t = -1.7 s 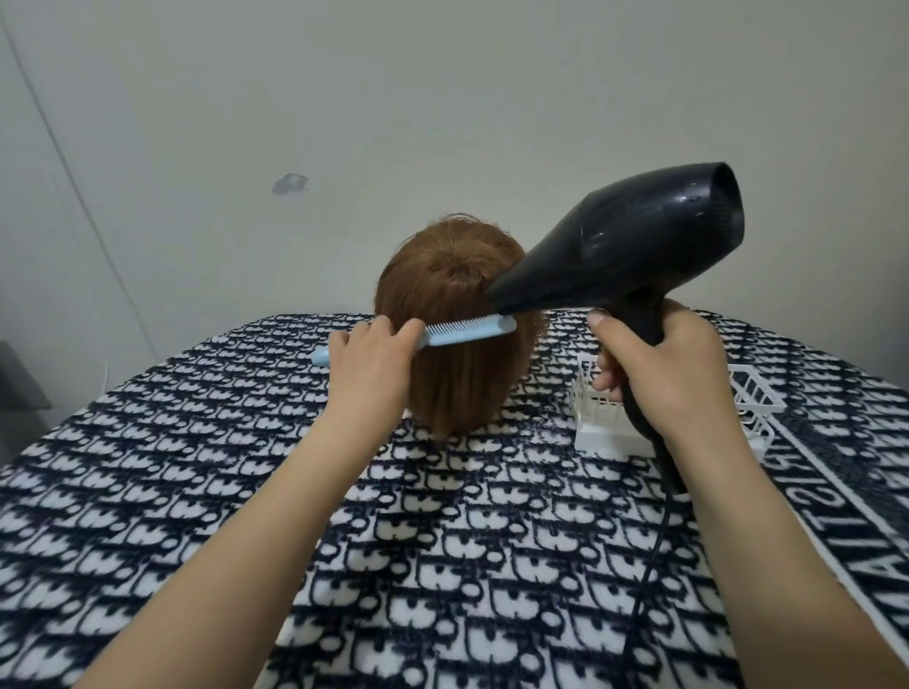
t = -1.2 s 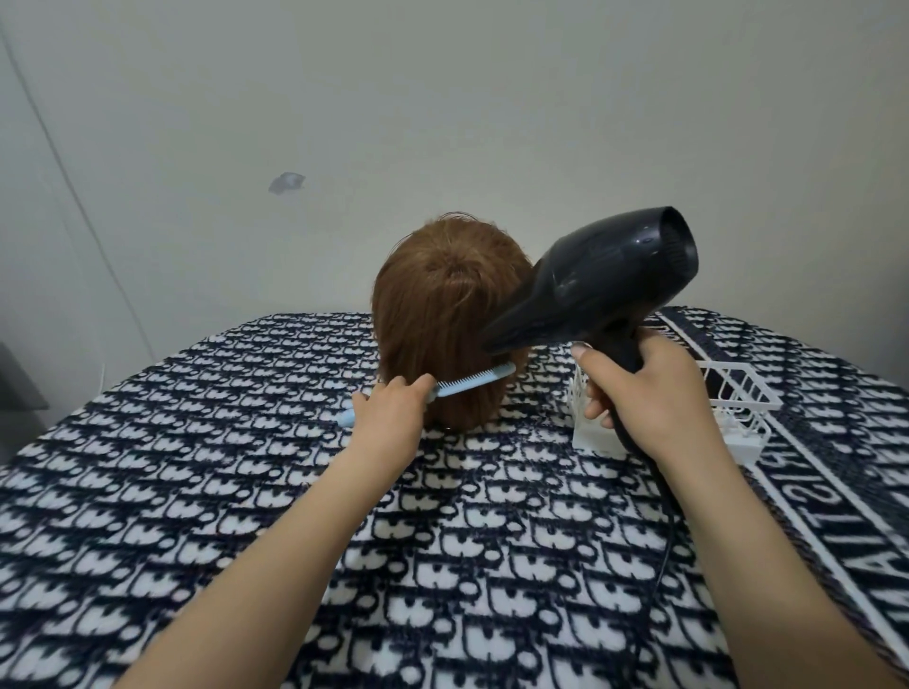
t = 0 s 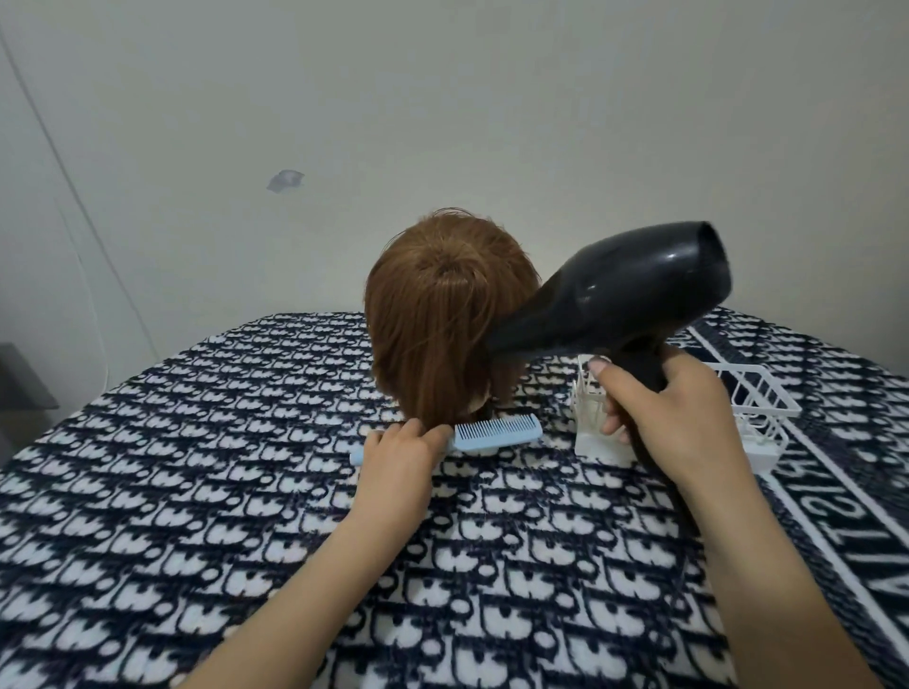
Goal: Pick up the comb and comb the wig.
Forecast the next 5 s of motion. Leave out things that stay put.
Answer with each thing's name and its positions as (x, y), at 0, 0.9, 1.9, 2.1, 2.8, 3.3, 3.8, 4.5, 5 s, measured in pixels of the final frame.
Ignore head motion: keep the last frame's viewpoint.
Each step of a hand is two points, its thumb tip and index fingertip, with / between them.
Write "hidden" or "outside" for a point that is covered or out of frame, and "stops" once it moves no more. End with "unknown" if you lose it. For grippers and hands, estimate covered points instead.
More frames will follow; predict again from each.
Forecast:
light blue comb: (450, 440) (443, 308) (291, 299) (286, 327) (431, 310) (476, 382) (486, 442) (462, 415) (401, 372)
black hair dryer: (625, 291) (720, 256) (663, 270) (662, 270) (680, 266) (669, 272) (658, 286) (646, 273) (629, 282)
left hand: (411, 456)/(449, 425) (437, 324)/(434, 321) (288, 311)/(285, 331) (284, 336)/(274, 347) (428, 320)/(428, 315) (475, 383)/(469, 377) (477, 442)/(484, 427) (445, 417)/(463, 402) (373, 383)/(395, 366)
right hand: (595, 358)/(607, 378) (659, 321)/(658, 340) (617, 336)/(620, 359) (614, 336)/(619, 358) (624, 329)/(627, 347) (624, 337)/(629, 361) (626, 348)/(636, 370) (607, 350)/(620, 365) (595, 355)/(608, 371)

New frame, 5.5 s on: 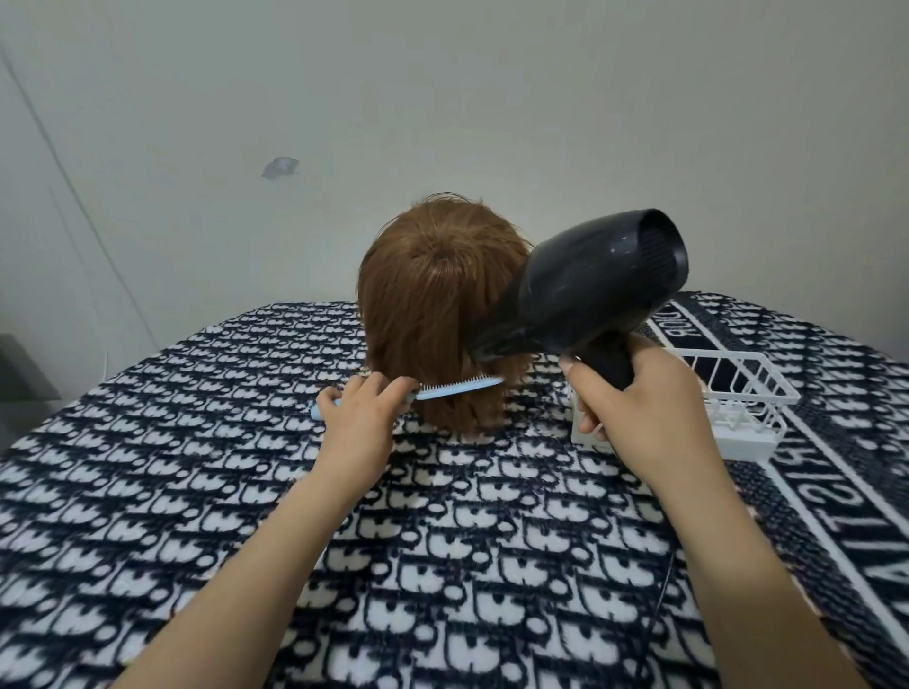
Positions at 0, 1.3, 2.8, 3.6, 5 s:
light blue comb: (411, 396) (399, 265) (537, 217) (504, 216) (453, 309)
black hair dryer: (589, 284) (668, 254) (692, 252) (705, 246) (700, 246)
brown wig on mannequin head: (443, 305) (450, 311) (497, 311) (491, 309) (471, 299)
left hand: (381, 408)/(410, 387) (396, 303)/(391, 273) (553, 265)/(520, 210) (527, 270)/(518, 205) (458, 310)/(437, 321)
right hand: (567, 356)/(577, 369) (621, 324)/(633, 336) (646, 324)/(660, 343) (654, 323)/(662, 342) (646, 322)/(654, 343)

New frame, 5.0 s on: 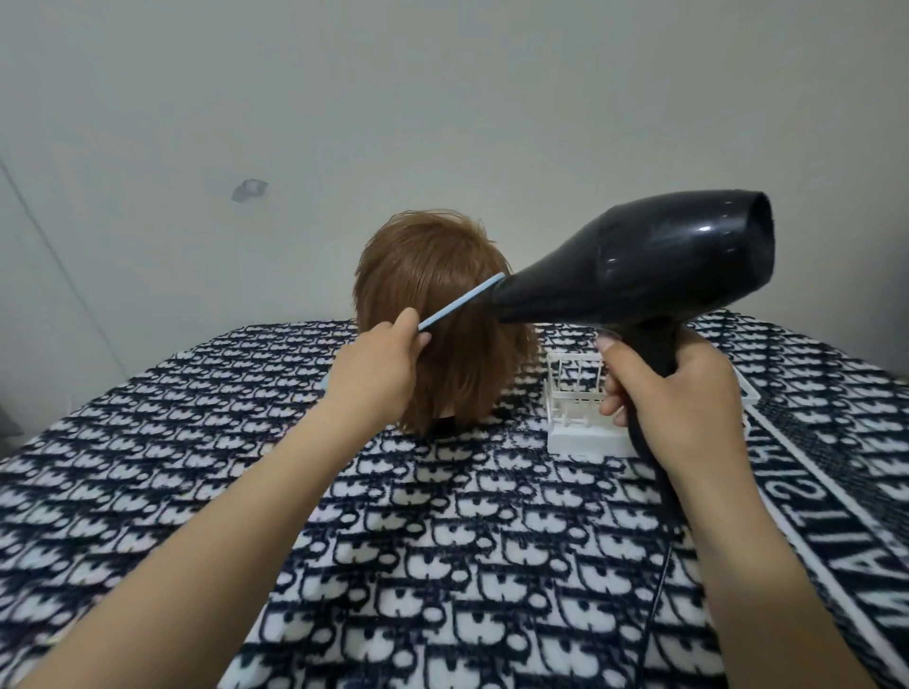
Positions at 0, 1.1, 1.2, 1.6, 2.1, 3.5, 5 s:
light blue comb: (422, 327) (427, 437) (432, 429) (436, 377) (478, 301) (462, 407) (432, 363)
black hair dryer: (649, 260) (591, 286) (613, 275) (631, 263) (679, 253) (663, 262) (418, 185)
left hand: (426, 328)/(406, 339) (434, 432)/(422, 439) (439, 423)/(423, 431) (447, 372)/(427, 377) (485, 296)/(457, 311) (470, 401)/(457, 408) (425, 340)/(431, 346)
right hand: (604, 334)/(613, 354) (563, 356)/(574, 369) (574, 348)/(583, 363) (591, 338)/(600, 352) (629, 320)/(637, 340) (620, 329)/(630, 350) (443, 267)/(469, 277)

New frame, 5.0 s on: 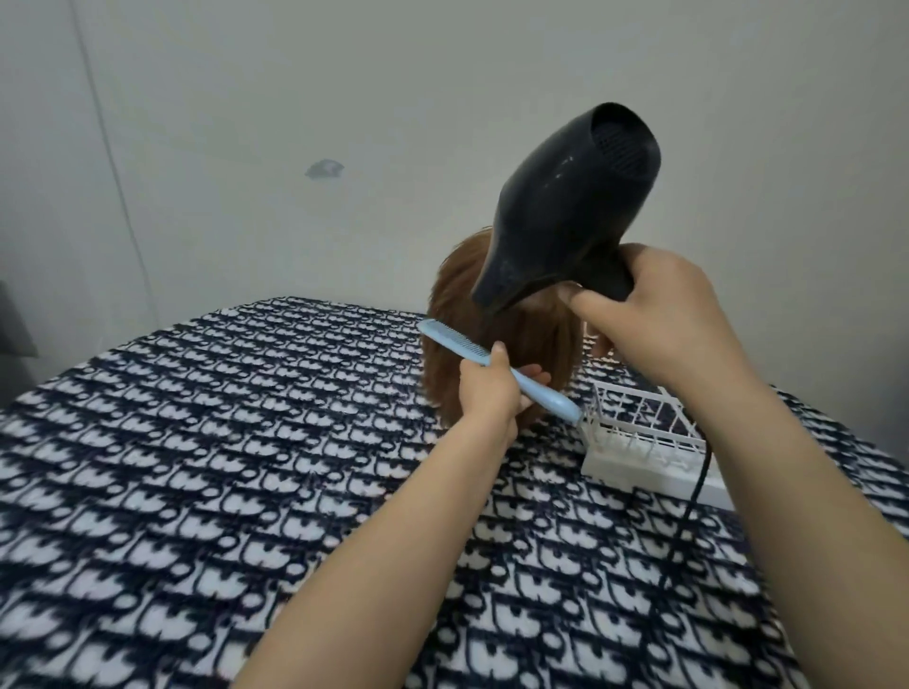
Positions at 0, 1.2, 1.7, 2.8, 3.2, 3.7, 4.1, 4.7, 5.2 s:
light blue comb: (498, 368) (464, 438) (433, 447) (447, 330) (448, 398) (430, 421) (421, 436) (498, 400) (487, 436)
black hair dryer: (565, 210) (503, 287) (479, 269) (459, 172) (463, 198) (432, 223) (452, 246) (472, 256) (487, 268)
left hand: (500, 346)/(498, 353) (469, 422)/(474, 422) (440, 428)/(444, 425) (439, 312)/(447, 325) (446, 391)/(458, 388) (427, 422)/(446, 416) (422, 426)/(430, 427) (495, 378)/(504, 385) (483, 420)/(492, 420)
right hand: (566, 286)/(592, 300) (518, 344)/(545, 355) (498, 325)/(526, 334) (485, 237)/(501, 244) (484, 258)/(503, 266) (464, 278)/(477, 275) (483, 299)/(503, 300) (501, 313)/(523, 316) (511, 322)/(534, 325)

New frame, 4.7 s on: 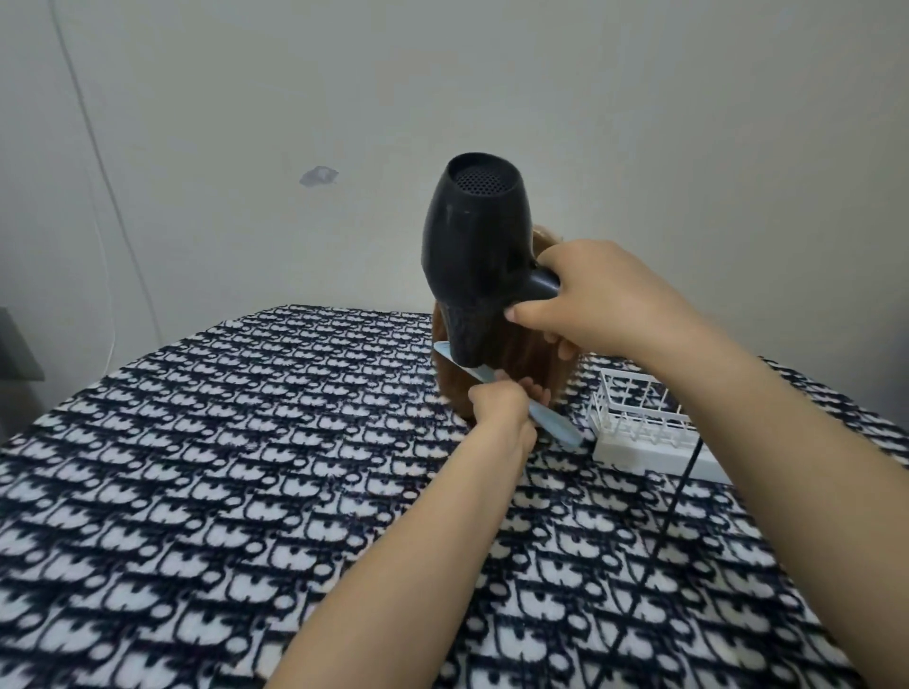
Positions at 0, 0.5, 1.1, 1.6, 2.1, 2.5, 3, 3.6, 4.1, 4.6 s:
light blue comb: (508, 392) (499, 429) (493, 438) (474, 465) (516, 412) (503, 444) (484, 449) (417, 422) (483, 341) (509, 360)
black hair dryer: (479, 253) (494, 263) (507, 267) (498, 259) (501, 254) (524, 265) (642, 250) (702, 274) (717, 293) (751, 284)
left hand: (505, 372)/(514, 377) (495, 413)/(503, 413) (486, 430)/(498, 417) (468, 459)/(466, 455) (512, 397)/(520, 404) (499, 438)/(514, 432) (480, 439)/(500, 437) (418, 418)/(419, 414) (483, 354)/(487, 351) (499, 368)/(507, 363)
right hand: (510, 307)/(532, 308) (521, 315)/(543, 317) (532, 322)/(560, 326) (524, 318)/(552, 319) (521, 317)/(553, 320) (540, 327)/(567, 331) (636, 310)/(655, 324) (657, 329)/(662, 341) (666, 344)/(662, 366) (693, 335)/(694, 352)

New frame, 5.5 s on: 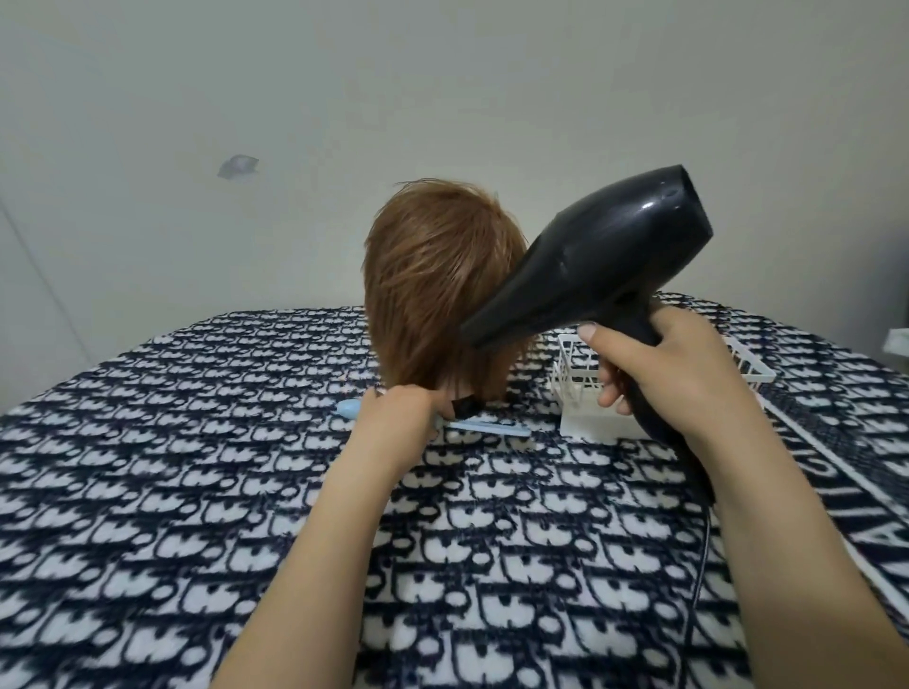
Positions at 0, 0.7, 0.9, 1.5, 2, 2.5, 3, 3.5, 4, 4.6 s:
light blue comb: (438, 420) (374, 270) (378, 228) (405, 294) (420, 333) (420, 354) (419, 390) (414, 414) (436, 356) (471, 238)
black hair dryer: (604, 257) (689, 197) (677, 202) (678, 196) (652, 207) (626, 236) (621, 240) (602, 259) (708, 198) (751, 188)
left hand: (411, 418)/(456, 407) (357, 304)/(375, 263) (357, 261)/(379, 222) (378, 316)/(409, 287) (388, 354)/(420, 333) (387, 379)/(423, 351) (391, 404)/(430, 384) (387, 415)/(430, 411) (426, 357)/(452, 345) (462, 248)/(460, 240)
right hand: (583, 324)/(592, 338) (635, 272)/(641, 297) (625, 277)/(633, 301) (623, 273)/(627, 299) (603, 288)/(612, 308) (592, 309)/(605, 331) (593, 312)/(605, 332) (582, 323)/(597, 334) (652, 269)/(656, 292) (681, 258)/(679, 284)

